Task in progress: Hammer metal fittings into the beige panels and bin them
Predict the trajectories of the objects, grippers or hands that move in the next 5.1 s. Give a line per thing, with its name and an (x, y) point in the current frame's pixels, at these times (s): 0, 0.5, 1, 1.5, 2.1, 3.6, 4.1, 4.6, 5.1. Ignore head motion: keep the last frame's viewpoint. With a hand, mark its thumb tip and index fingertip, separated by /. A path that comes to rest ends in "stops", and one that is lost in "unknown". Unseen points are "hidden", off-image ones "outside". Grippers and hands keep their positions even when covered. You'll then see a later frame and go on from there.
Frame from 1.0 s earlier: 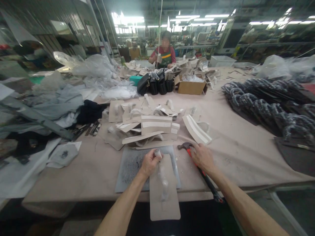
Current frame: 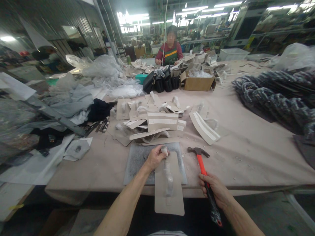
red and black claw hammer: (206, 180) (205, 176) (190, 164) (194, 165) (209, 166) (207, 166) (207, 158) (227, 147) (202, 165)
beige panel with handle: (168, 183) (169, 183) (170, 185) (170, 183) (167, 175) (171, 181) stops
left hand: (168, 153)/(168, 151) (167, 158)/(169, 155) (168, 158)/(170, 158) (167, 159)/(171, 155) (170, 159)/(170, 155) (168, 152)/(167, 149) (169, 156)/(171, 156) stops
right hand: (198, 175)/(202, 179) (200, 167)/(201, 172) (189, 166)/(195, 172) (193, 170)/(197, 175) (170, 193)/(165, 190) (209, 167)/(210, 168) (200, 159)/(203, 165) (214, 149)/(216, 157) (201, 165)/(203, 171)

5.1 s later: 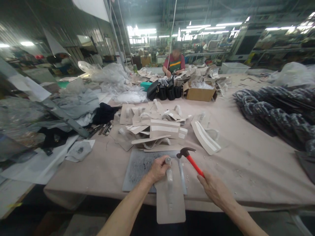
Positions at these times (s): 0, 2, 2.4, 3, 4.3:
cylindrical metal punch: (168, 161) hidden hidden (152, 158) (157, 153)
beige panel with handle: (170, 190) outside outside hidden hidden
beige panel with handle: (205, 138) (205, 138) (205, 138) (205, 138) (173, 187)
right hand: (200, 174)/(203, 180) outside (131, 162)/(134, 159) (176, 124)/(176, 122) (180, 187)/(183, 174)

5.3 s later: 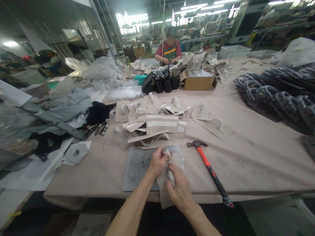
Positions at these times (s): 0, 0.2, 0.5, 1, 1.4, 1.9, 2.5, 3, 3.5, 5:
red and black claw hammer: (210, 168) (210, 168) (210, 168) (210, 168) (209, 169) (200, 168) (201, 172) (212, 174) (212, 174) (204, 171)
cylindrical metal punch: (165, 151) (165, 153) (166, 153) (167, 155) (168, 156) (169, 156) (169, 157) (168, 157) (147, 141) (163, 157)
beige panel with handle: (171, 180) (171, 180) (171, 181) (172, 183) (173, 185) (173, 185) (172, 185) (172, 186) (176, 187) (168, 188)
left hand: (170, 155)/(169, 152) (169, 156)/(169, 154) (169, 156)/(170, 154) (169, 158)/(171, 155) (170, 161)/(172, 157) (170, 161)/(172, 158) (170, 161)/(173, 158) (172, 162)/(172, 157) (155, 145)/(152, 139) (165, 161)/(166, 158)
right hand: (169, 180)/(168, 166) (168, 179)/(167, 169) (169, 179)/(168, 170) (172, 176)/(171, 167) (207, 169)/(209, 170) (197, 169)/(202, 175) (197, 174)/(201, 179) (184, 180)/(174, 173) (173, 176)/(172, 171) (195, 165)/(200, 172)

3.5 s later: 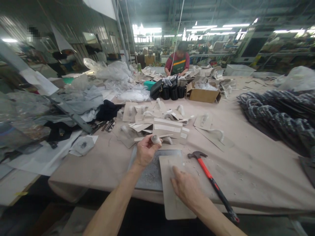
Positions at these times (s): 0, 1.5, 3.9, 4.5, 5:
red and black claw hammer: (211, 180) (204, 175) hidden (206, 175) (206, 175)
cylindrical metal punch: (156, 140) (166, 158) hidden (151, 158) (151, 158)
beige panel with handle: (176, 186) (168, 187) outside hidden hidden
left hand: (162, 144)/(159, 139) (167, 162)/(169, 160) unknown
right hand: (174, 177)/(174, 173) (197, 168)/(200, 175) outside/(69, 223) (203, 141)/(203, 140) (217, 129)/(221, 127)

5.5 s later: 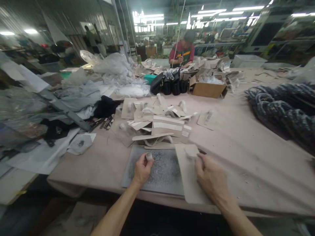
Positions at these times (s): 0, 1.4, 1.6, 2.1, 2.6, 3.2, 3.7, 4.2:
red and black claw hammer: hidden (207, 176) (206, 177) (197, 171) (192, 177) (218, 185) stops
cylindrical metal punch: (149, 157) (165, 154) (165, 154) (168, 157) (169, 158) (168, 158) (153, 141) (171, 156)
beige panel with handle: (193, 173) (169, 187) (169, 187) (170, 188) (170, 190) (170, 189) (176, 193) (174, 192)
left hand: (153, 160)/(151, 156) (169, 157)/(168, 154) (169, 158)/(168, 154) (169, 162)/(172, 160) (169, 162)/(172, 159) (170, 162)/(171, 159) (160, 145)/(157, 140) (175, 161)/(175, 157)
right hand: (198, 159)/(198, 154) (205, 176)/(207, 176) (204, 177)/(204, 178) (192, 173)/(196, 179) (195, 173)/(196, 180) (189, 184)/(179, 171) (175, 173)/(177, 168) (168, 176)/(171, 171)

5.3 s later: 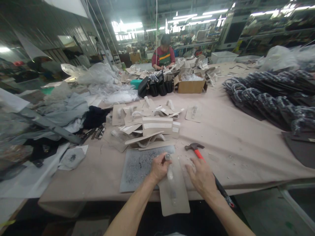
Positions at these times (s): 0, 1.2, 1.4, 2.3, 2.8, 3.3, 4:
red and black claw hammer: (209, 170) (194, 161) (196, 164) hidden hidden (195, 151) (195, 151)
cylindrical metal punch: (167, 157) (167, 157) (168, 155) (144, 153) (146, 154) (147, 156) (150, 155)
beige panel with handle: (173, 186) (175, 185) (175, 183) (124, 221) outside outside hidden
beige panel with handle: (144, 138) (144, 138) (144, 138) hidden hidden hidden (128, 135)
left hand: (170, 161)/(171, 159) (169, 161)/(171, 159) (169, 162)/(171, 160) (152, 152)/(148, 151) unknown
right hand: (188, 165)/(189, 160) (195, 161)/(194, 160) (194, 169)/(194, 171) unknown

